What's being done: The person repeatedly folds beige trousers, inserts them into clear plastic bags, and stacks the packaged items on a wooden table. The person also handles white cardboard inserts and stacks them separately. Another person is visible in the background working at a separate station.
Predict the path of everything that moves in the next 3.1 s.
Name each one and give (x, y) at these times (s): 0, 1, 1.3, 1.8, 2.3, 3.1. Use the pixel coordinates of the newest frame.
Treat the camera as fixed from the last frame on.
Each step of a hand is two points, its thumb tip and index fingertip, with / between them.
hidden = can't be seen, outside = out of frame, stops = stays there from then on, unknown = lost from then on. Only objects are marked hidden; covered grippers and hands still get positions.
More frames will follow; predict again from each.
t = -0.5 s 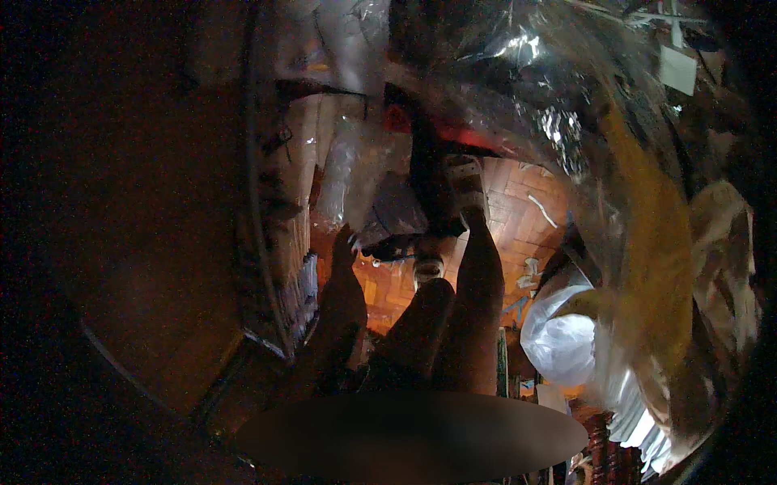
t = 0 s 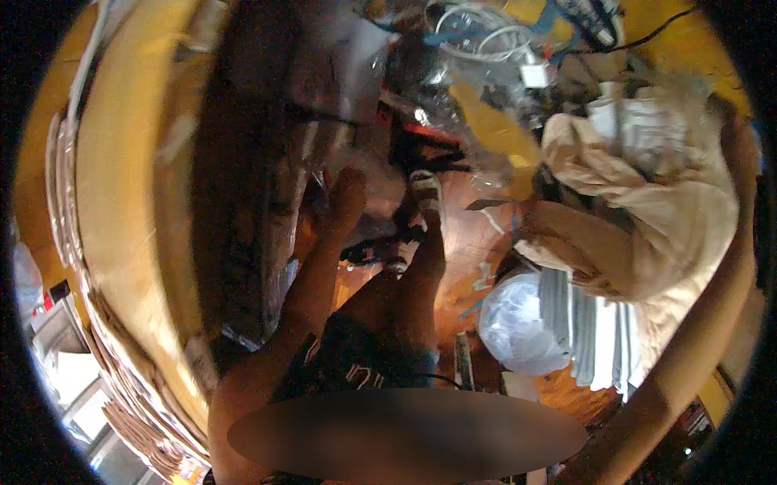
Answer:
bundle of clear plastic bags: (362, 184) (568, 78) outside outside outside outside
left hand: (355, 187)/(355, 182) (632, 333)/(702, 301) (620, 16)/outside outside outside (146, 387)/(131, 383)

